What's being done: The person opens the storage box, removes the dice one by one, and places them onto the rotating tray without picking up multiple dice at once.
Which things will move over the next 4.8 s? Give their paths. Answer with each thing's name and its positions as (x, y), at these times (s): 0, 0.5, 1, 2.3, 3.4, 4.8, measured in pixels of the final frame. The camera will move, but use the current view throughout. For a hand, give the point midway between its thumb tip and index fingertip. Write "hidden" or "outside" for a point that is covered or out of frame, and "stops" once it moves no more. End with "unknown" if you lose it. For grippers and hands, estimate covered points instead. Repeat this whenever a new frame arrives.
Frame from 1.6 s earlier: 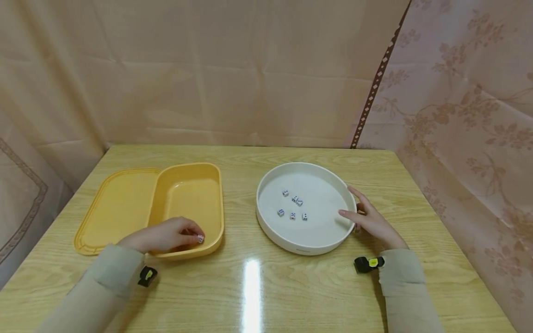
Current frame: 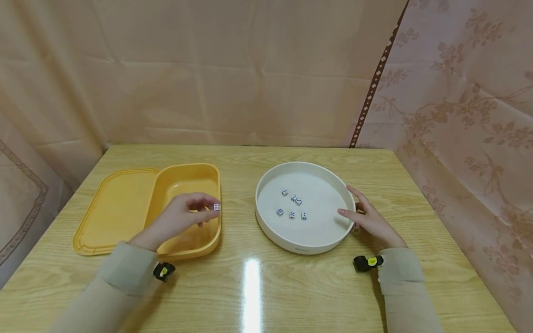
small white die: (217, 207) (230, 200) (248, 197) (292, 205) (317, 214) (321, 226)
left hand: (221, 210) (235, 202) (253, 200) (296, 207) (321, 217) (324, 231)

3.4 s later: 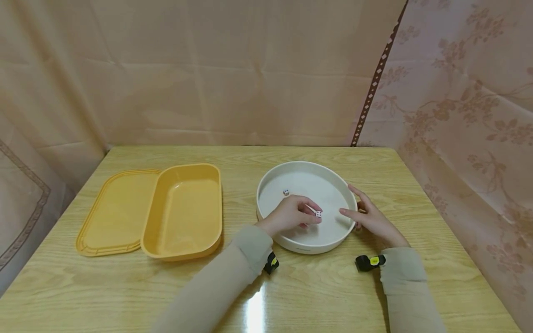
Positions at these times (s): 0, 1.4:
small white die: (318, 214) (322, 226)
left hand: (322, 217) (325, 230)

